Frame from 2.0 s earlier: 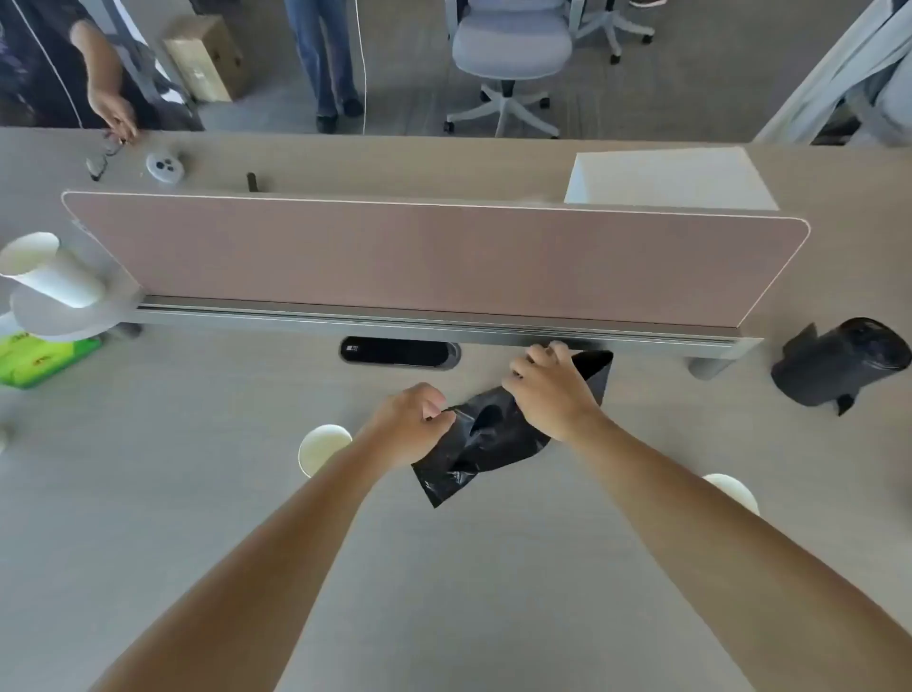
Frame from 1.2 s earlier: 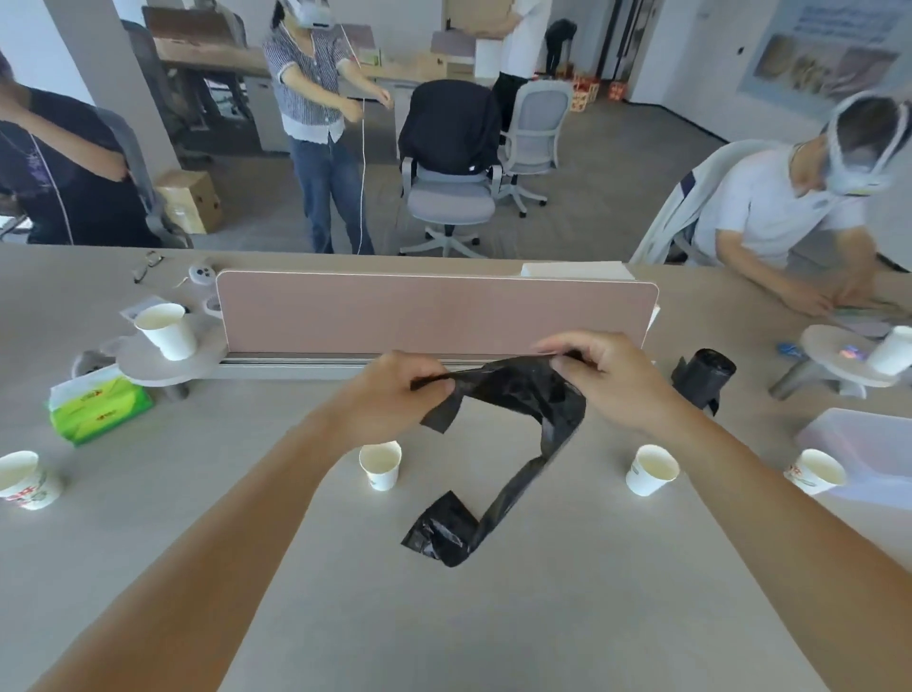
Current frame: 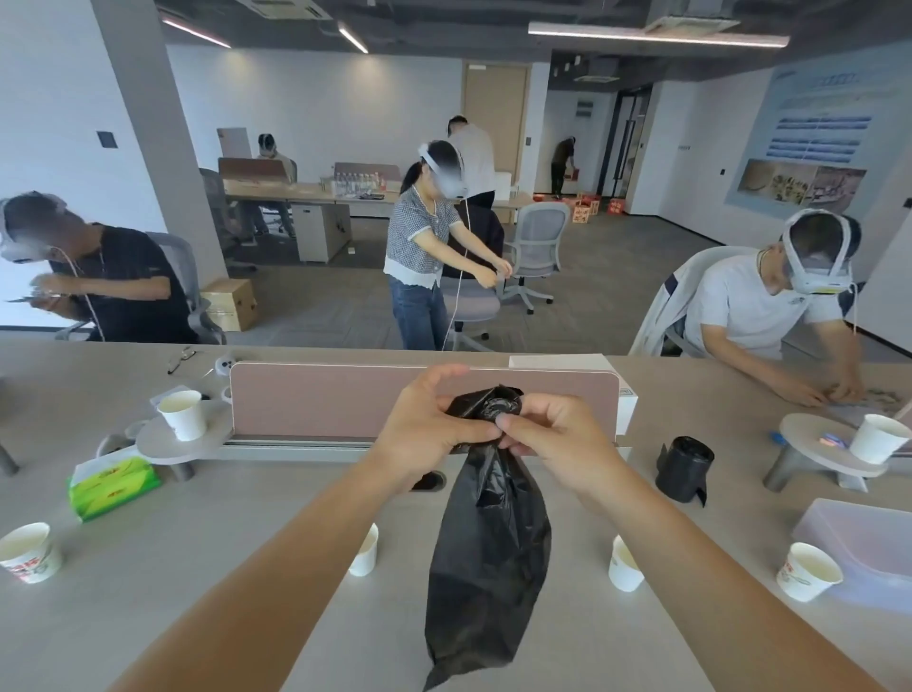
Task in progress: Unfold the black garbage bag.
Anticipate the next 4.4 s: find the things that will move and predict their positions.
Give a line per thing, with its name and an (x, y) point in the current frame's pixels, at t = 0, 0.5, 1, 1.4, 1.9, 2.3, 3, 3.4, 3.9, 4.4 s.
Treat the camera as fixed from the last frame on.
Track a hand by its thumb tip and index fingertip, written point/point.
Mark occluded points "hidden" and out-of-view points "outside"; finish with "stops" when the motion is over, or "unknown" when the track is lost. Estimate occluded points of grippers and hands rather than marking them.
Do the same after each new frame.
black garbage bag: (489, 535) (475, 525) (483, 533) (479, 514) (513, 495) (525, 487) (496, 396) (480, 389) (482, 415) (521, 427)
left hand: (499, 437)/(471, 370) (470, 430)/(473, 363) (486, 427)/(492, 360) (477, 416)/(473, 361) (471, 407)/(488, 351) (509, 403)/(522, 378) (473, 400)/(474, 375) (415, 356)/(395, 354) (430, 409)/(451, 390) (458, 338)/(449, 354)
right hand: (497, 419)/(496, 433) (498, 406)/(499, 396) (499, 405)/(500, 413) (493, 386)/(536, 416) (502, 379)/(544, 406) (494, 381)/(516, 378) (535, 354)/(522, 365) (582, 348)/(577, 342) (558, 347)/(551, 359) (565, 339)/(563, 342)

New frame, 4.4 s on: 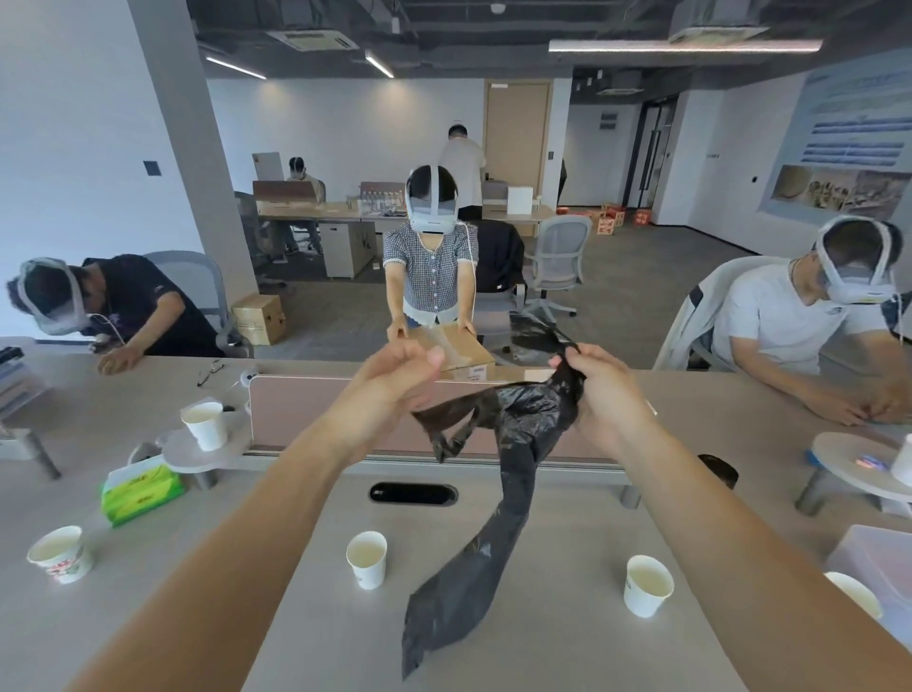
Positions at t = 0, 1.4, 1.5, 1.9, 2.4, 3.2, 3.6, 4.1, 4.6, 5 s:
black garbage bag: (520, 442) (490, 422) (479, 412) (438, 489) (475, 502) (496, 472) (488, 476) (501, 481) (518, 469) (532, 445)
left hand: (447, 354)/(442, 369) (460, 412)/(473, 353) (438, 393)/(454, 342) (413, 426)/(449, 420) (382, 375)/(383, 373) (403, 423)/(415, 413) (445, 481)/(472, 451) (408, 457)/(410, 432) (446, 399)/(443, 437) (451, 378)/(456, 396)
right hand: (564, 354)/(561, 357) (496, 442)/(489, 444) (503, 447)/(483, 442) (491, 464)/(476, 459) (558, 511)/(554, 518) (585, 434)/(550, 421) (540, 471)/(524, 452) (598, 436)/(594, 429) (593, 421)/(580, 448) (608, 416)/(597, 436)

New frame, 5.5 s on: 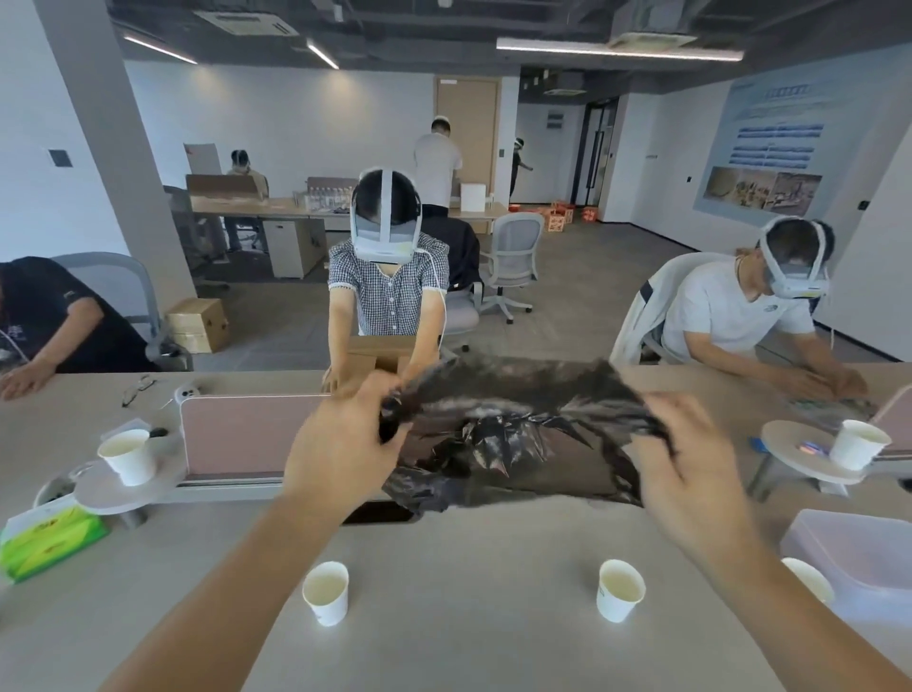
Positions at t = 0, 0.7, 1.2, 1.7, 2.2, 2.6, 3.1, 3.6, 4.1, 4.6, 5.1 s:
black garbage bag: (513, 435) (481, 542) (470, 559) (507, 282) (485, 547) outside outside outside outside outside (488, 676)
left hand: (409, 414)/(401, 395) (376, 425)/(376, 427) (398, 459)/(421, 457) (367, 222)/(372, 180) (376, 575)/(381, 563) (383, 675)/(353, 677) (408, 657)/(447, 657) (436, 625)/(471, 621) outside/(418, 581) outside (465, 672)/(455, 584)
right hand: (635, 423)/(610, 405) (596, 464)/(569, 457) (514, 488)/(502, 496) (656, 239)/(640, 234) (593, 548)/(583, 535) outside/(604, 685) (671, 662)/outside outside (726, 661)/(688, 656) (635, 672)/outside (626, 686)/(583, 647)

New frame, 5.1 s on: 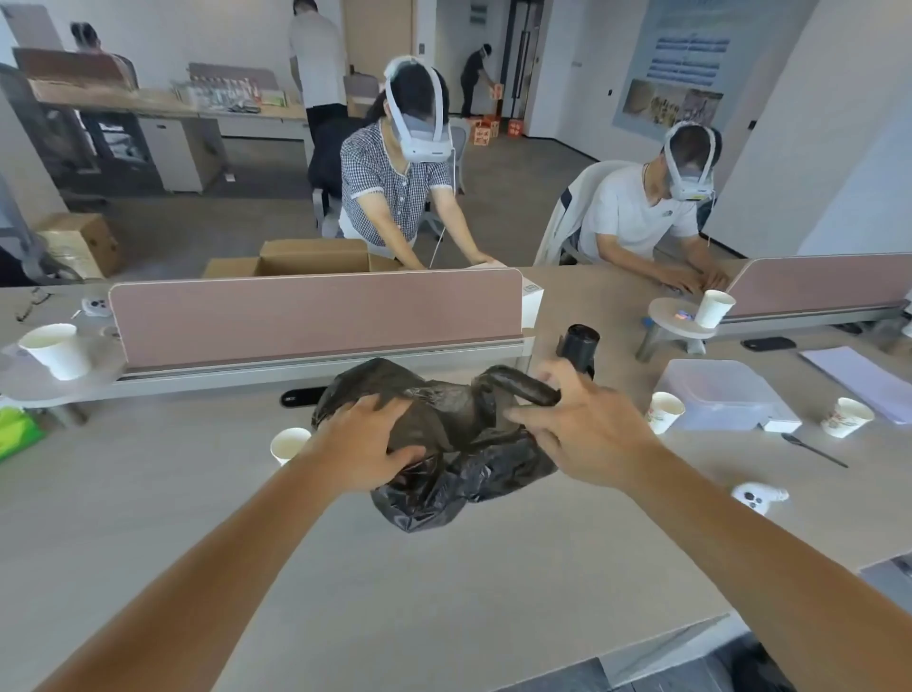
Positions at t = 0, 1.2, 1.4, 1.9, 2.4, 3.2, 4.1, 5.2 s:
black garbage bag: (442, 442) (409, 426) (424, 389) (440, 352) (449, 323) (438, 386) (436, 390) (435, 465)
left hand: (424, 445)/(411, 397) (397, 402)/(389, 362) (397, 381)/(395, 332) (395, 380)/(385, 345) (375, 280)/(378, 307) (380, 404)/(350, 422) (344, 471)/(322, 465) (401, 411)/(371, 435)
right hand: (537, 425)/(509, 408) (446, 443)/(415, 441) (484, 413)/(452, 384) (476, 346)/(476, 354) (505, 266)/(502, 274) (498, 418)/(531, 438) (507, 418)/(527, 415) (495, 362)/(538, 366)

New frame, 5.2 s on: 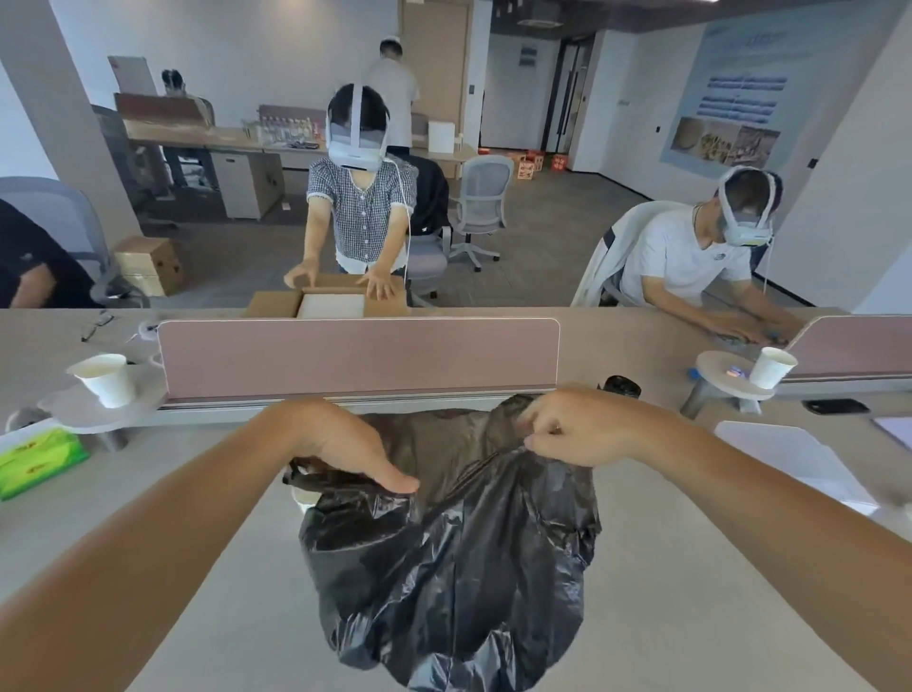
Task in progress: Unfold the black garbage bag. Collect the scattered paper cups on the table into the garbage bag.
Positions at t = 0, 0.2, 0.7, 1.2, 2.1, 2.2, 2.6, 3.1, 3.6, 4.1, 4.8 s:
black garbage bag: (453, 549) (455, 568) (538, 593) (690, 544) outside outside outside outside outside outside outside
left hand: (421, 487)/(389, 504) (404, 455)/(361, 487) (478, 568)/(522, 455) (646, 479)/(571, 496) outside outside outside outside outside outside outside
right hand: (525, 437)/(573, 446) (545, 452)/(604, 479) (666, 555)/(641, 475) (795, 473)/(777, 421) outside outside outside outside outside outside outside

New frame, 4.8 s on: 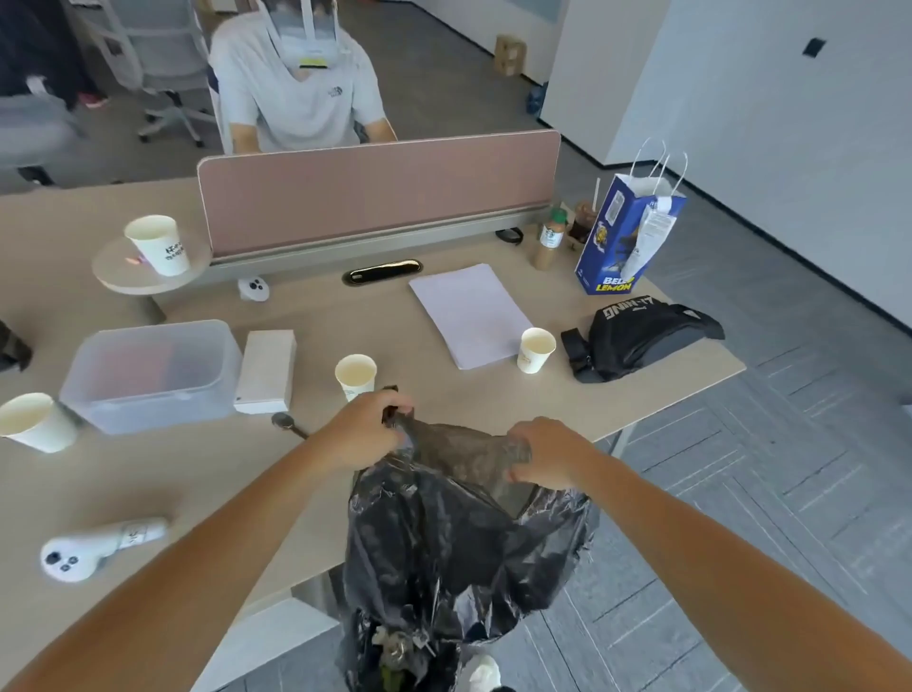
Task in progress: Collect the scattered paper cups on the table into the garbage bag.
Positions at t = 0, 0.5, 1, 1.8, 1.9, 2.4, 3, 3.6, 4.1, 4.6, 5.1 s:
black garbage bag: (456, 528) (469, 490) (471, 482) (391, 507) (378, 506) (356, 507) (367, 495) (327, 508) (112, 637) outside outside
white paper cup: (534, 350) (535, 343) (519, 361) hidden hidden hidden hidden hidden hidden hidden hidden
paper cup with orange print: (356, 377) (356, 377) (356, 377) (356, 377) (356, 377) (350, 385) (327, 420) hidden hidden hidden hidden
left hand: (398, 436)/(415, 407) (442, 435)/(434, 371) (422, 406)/(428, 370) (295, 445)/(300, 391) (281, 454)/(285, 400) (272, 432)/(252, 400) (280, 392)/(247, 364) (177, 415)/(171, 367) outside outside unknown
right hand: (505, 471)/(509, 438) (524, 360)/(536, 339) (527, 359)/(528, 364) (371, 420)/(374, 427) (364, 387)/(359, 389) (363, 394)/(365, 381) (345, 404)/(343, 406) (316, 452)/(362, 453) (161, 508)/(229, 501) outside outside

